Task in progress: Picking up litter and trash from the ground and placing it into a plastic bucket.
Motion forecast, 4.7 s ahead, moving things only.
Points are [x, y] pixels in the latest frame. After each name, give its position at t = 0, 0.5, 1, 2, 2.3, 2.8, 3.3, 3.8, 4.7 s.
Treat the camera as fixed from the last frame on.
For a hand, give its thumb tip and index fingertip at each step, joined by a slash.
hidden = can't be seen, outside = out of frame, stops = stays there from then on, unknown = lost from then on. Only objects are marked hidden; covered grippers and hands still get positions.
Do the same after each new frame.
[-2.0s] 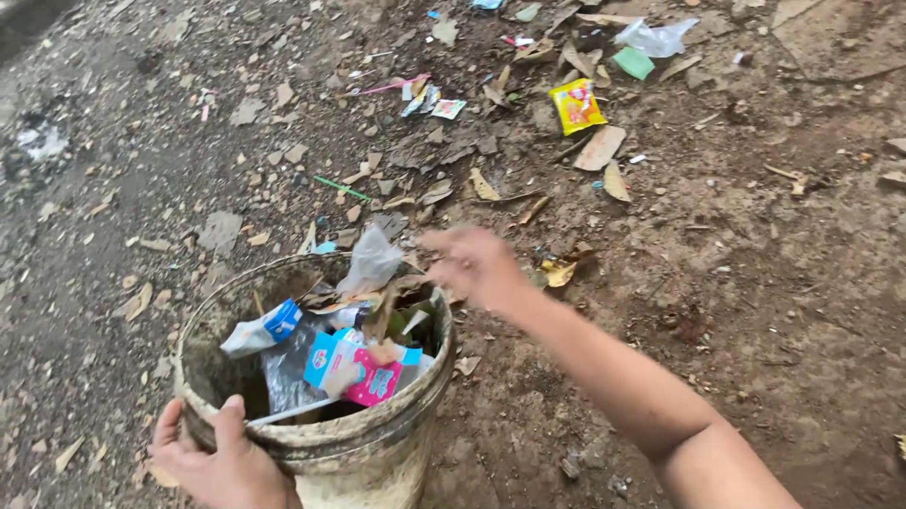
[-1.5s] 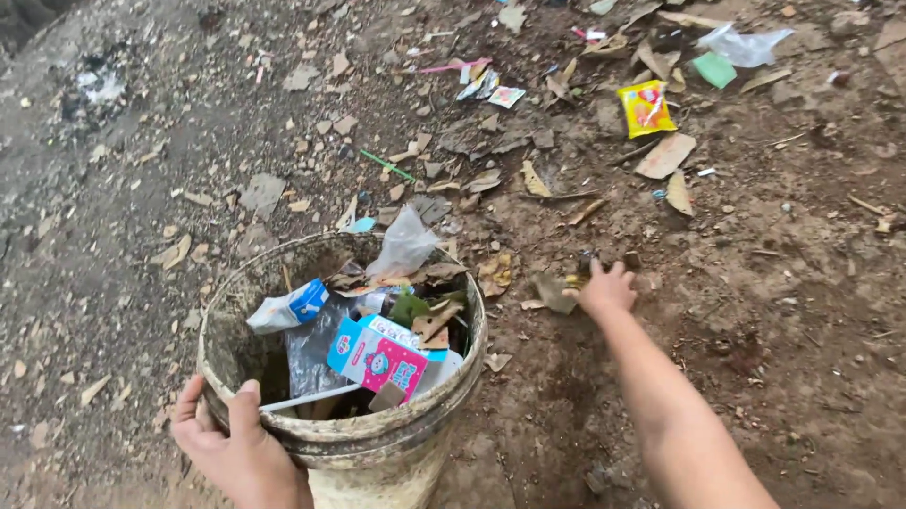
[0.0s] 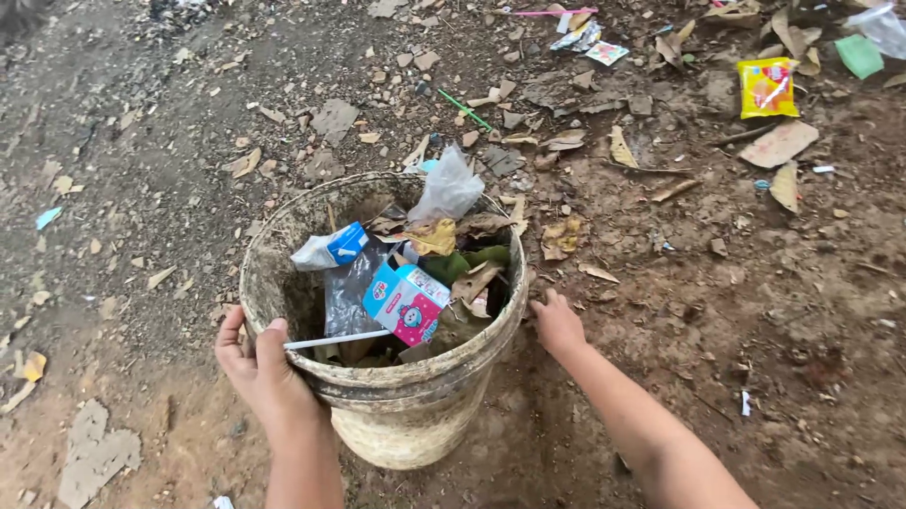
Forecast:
broad yellow-brown leaf: [562, 236] [562, 236] [552, 241] [483, 194] [453, 172] [443, 177] stops
long tan dry leaf: [517, 213] [517, 213] [517, 213] [517, 213] [517, 213] [517, 213] [517, 213] [539, 226] [504, 172]
left hand: [276, 325]/[239, 309] [264, 331]/[228, 318] [262, 336]/[228, 321] [265, 329]/[237, 313] [262, 328]/[232, 312] [263, 348]/[240, 328] [258, 343]/[239, 324] [266, 354]/[240, 328] [284, 311]/[256, 274]
right hand: [545, 331]/[534, 305] [542, 230]/[540, 223] [552, 242]/[545, 231] [542, 251]/[540, 254] [465, 218]/[459, 201] [497, 294]/[493, 281] [521, 287]/[514, 273] [532, 272]/[530, 268] [561, 242]/[559, 228]

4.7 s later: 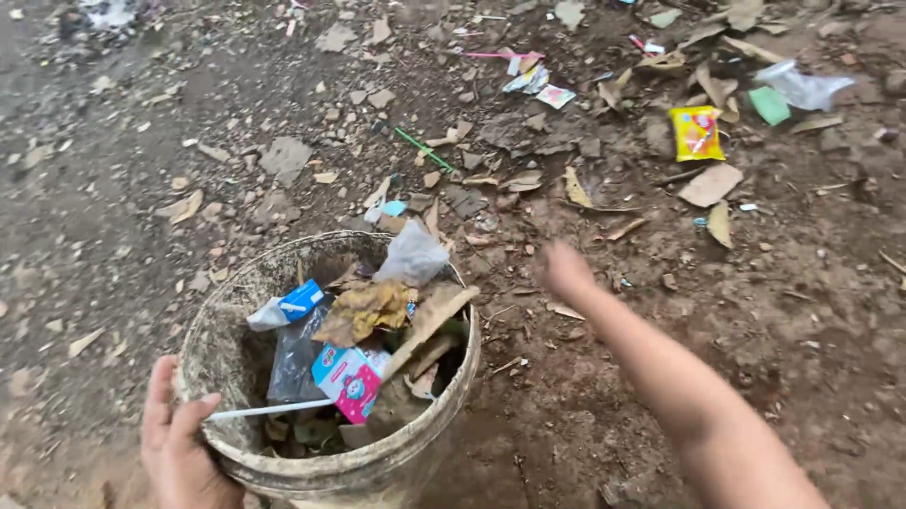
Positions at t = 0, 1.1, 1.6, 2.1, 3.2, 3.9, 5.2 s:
dirty white plastic bucket: [333, 375] [346, 284] [364, 279] [377, 268] [373, 269] [379, 272] [374, 259]
slender beige dry leaf: hidden hidden hidden hidden hidden [558, 182] [465, 216]
left hand: [210, 401]/[173, 356] [279, 300]/[199, 281] [288, 267]/[232, 237] [293, 257]/[238, 228] [279, 266]/[226, 241] [285, 265]/[236, 239] [278, 266]/[231, 239]
right hand: [531, 272]/[528, 256] [543, 226]/[545, 204] [589, 318]/[584, 300] [553, 271]/[548, 266] [484, 242]/[501, 227] [539, 219]/[536, 213] [523, 282]/[519, 274]

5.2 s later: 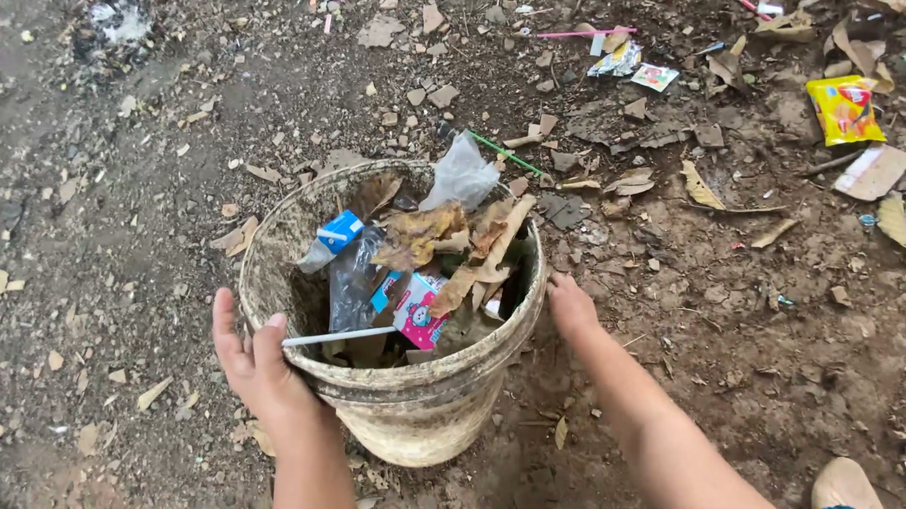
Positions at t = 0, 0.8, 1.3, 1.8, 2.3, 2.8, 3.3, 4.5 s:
dirty white plastic bucket: [395, 304] [387, 312] [394, 313] [387, 319] [391, 320] [387, 333] [380, 338] [383, 324]
left hand: [277, 325]/[219, 292] [282, 335]/[229, 300] [286, 331]/[232, 299] [281, 339]/[225, 308] [287, 330]/[229, 301] [278, 350]/[221, 315] [275, 355]/[219, 324] [293, 349]/[227, 329]
right hand: [559, 298]/[553, 289] [549, 233]/[541, 225] [553, 355]/[541, 340] [538, 378]/[537, 370] [505, 282]/[501, 209] [570, 448]/[551, 435] [557, 288]/[557, 261] [518, 241]/[511, 219]

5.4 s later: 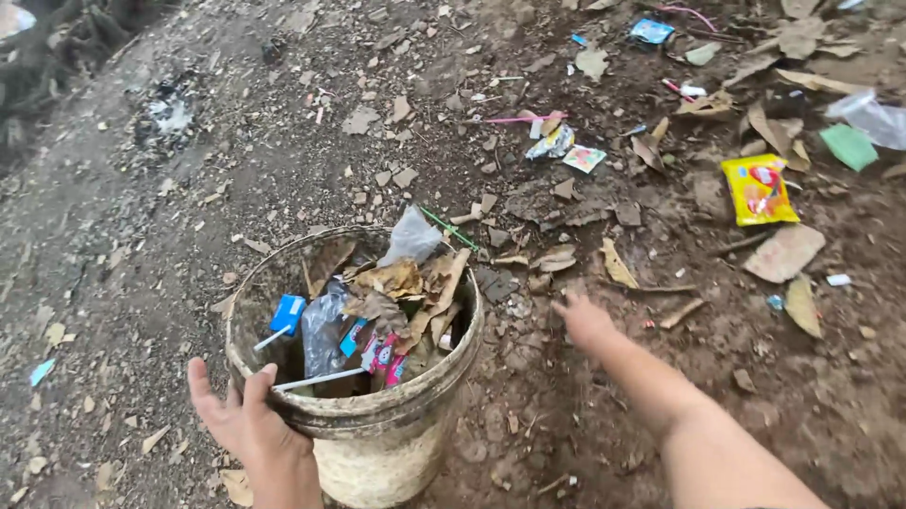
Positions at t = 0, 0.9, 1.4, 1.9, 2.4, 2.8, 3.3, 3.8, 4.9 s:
dirty white plastic bucket: [357, 359] [375, 351] [385, 331] [390, 329] [389, 333] [395, 328] [402, 335] [390, 324] [474, 251]
curled grey-brown leaf: [553, 259] [553, 259] [553, 259] [568, 225] [565, 206] stops
pointed yellow dry leaf: [617, 264] [617, 264] [617, 264] [617, 264] [617, 264] [614, 285] [456, 200] [525, 159] [525, 159]
oval pale yellow leaf: [803, 305] [803, 305] [803, 305] [803, 305] [803, 305] [803, 305] [803, 305] [803, 305] [725, 302]
left hand: [269, 372]/[192, 362] [288, 342]/[233, 330] [294, 331]/[243, 317] [312, 319]/[262, 307] [327, 314]/[269, 300] [324, 317]/[270, 305] [344, 316]/[287, 301] [331, 322]/[279, 307] [410, 248]/[357, 221]
right hand: [576, 327]/[554, 305] [497, 234]/[499, 209] [548, 294]/[522, 277] [570, 237]/[568, 229] [547, 230]/[552, 207] [629, 317]/[623, 310] [515, 236]/[496, 223] [664, 337]/[663, 310] [711, 324]/[719, 313]

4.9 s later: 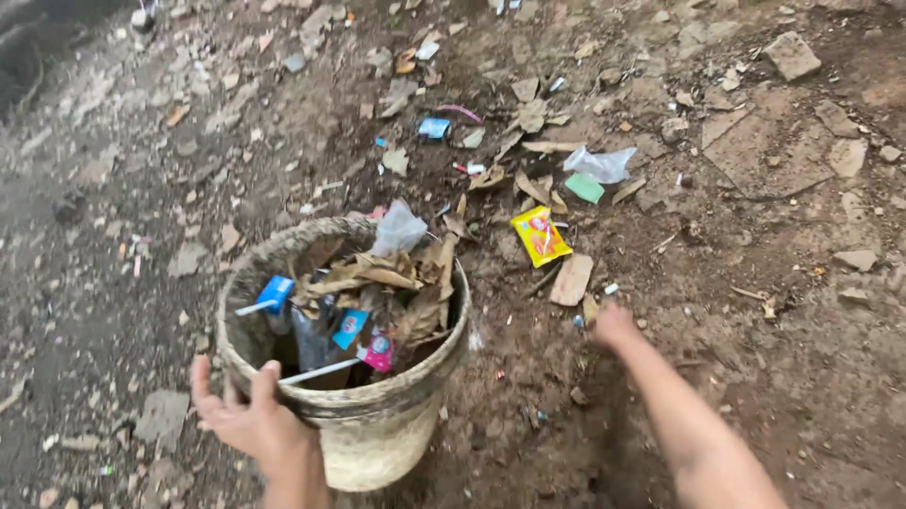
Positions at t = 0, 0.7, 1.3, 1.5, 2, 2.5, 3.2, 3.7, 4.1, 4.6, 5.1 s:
dirty white plastic bucket: [347, 346] [363, 315] [366, 315] [365, 312] [363, 307] [363, 319] [367, 296] [363, 302] [369, 297] [369, 288] [360, 281]
yellow snack wrapper: [541, 236] [541, 236] [541, 236] [541, 236] [541, 236] [541, 236] [565, 223] [364, 220] [349, 282] stops
flat tan cardboard piece: [571, 280] [571, 280] [545, 266] [548, 267] [568, 252] [404, 207] [332, 309] stops
oval pale yellow leaf: [590, 310] [589, 255] [574, 260] [584, 263] [584, 255] hidden hidden hidden hidden hidden hidden
short dark stick: [544, 280] [544, 280] [544, 280] [544, 280] [544, 280] [544, 280] [544, 280] [544, 280] [544, 280] [534, 269] [392, 206]
left hand: [271, 368]/[196, 359] [286, 320]/[232, 310] [288, 317]/[236, 309] [287, 316]/[237, 309] [286, 314]/[237, 306] [289, 310]/[239, 303] [284, 302]/[239, 292] [287, 298]/[245, 288] [287, 302]/[247, 289] [289, 299]/[252, 288] [293, 293]/[252, 282]
right hand: [588, 331]/[590, 319] [552, 288]/[588, 272] [553, 278]/[572, 274] [553, 283]/[577, 278] [569, 280]/[582, 278] [456, 259]/[440, 237] [563, 245]/[564, 244] [455, 215]/[429, 221] [534, 265]/[511, 244] [554, 294]/[549, 287] [425, 202]/[409, 159]

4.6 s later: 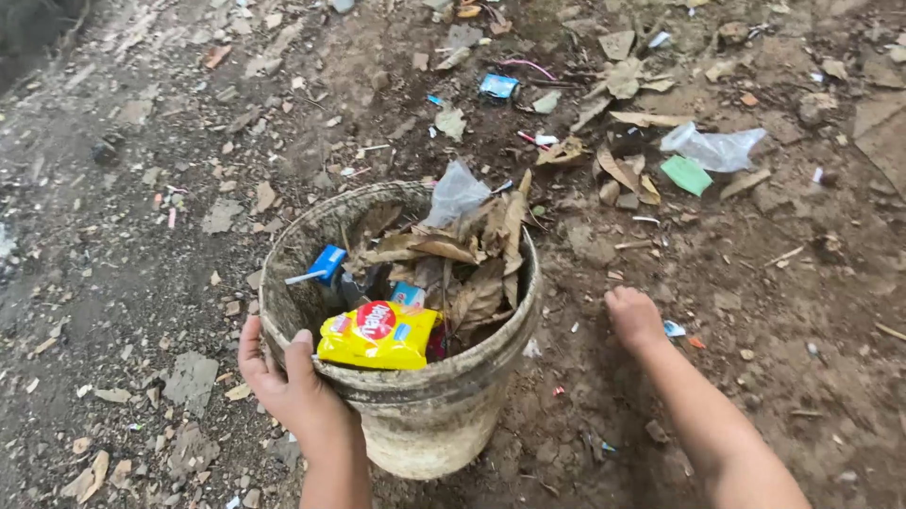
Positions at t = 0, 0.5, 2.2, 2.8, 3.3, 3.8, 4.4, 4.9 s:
dirty white plastic bucket: [403, 322] [392, 313] [391, 303] [447, 378] [485, 376] [449, 322] [392, 246] [355, 278]
clear crumpled plastic bag: [713, 147] [713, 147] [713, 147] [713, 147] [713, 147] [713, 147] [674, 148] [622, 150]
light green plastic piece: [687, 175] [687, 175] [687, 175] [687, 175] [687, 175] [687, 175] [642, 192] [633, 190]
short dark stick: [612, 300] [440, 252] [478, 397] stops
left hand: [302, 338]/[257, 320] [308, 330]/[256, 315] [303, 365]/[234, 340] [387, 491]/[388, 469] unknown
right hand: [617, 311]/[611, 302] [487, 224]/[470, 164] [527, 284]/[558, 247] [588, 415]/[597, 381] [648, 375]/[666, 328] [559, 319]/[576, 295] [636, 229]/[662, 188] [636, 205]/[643, 173]

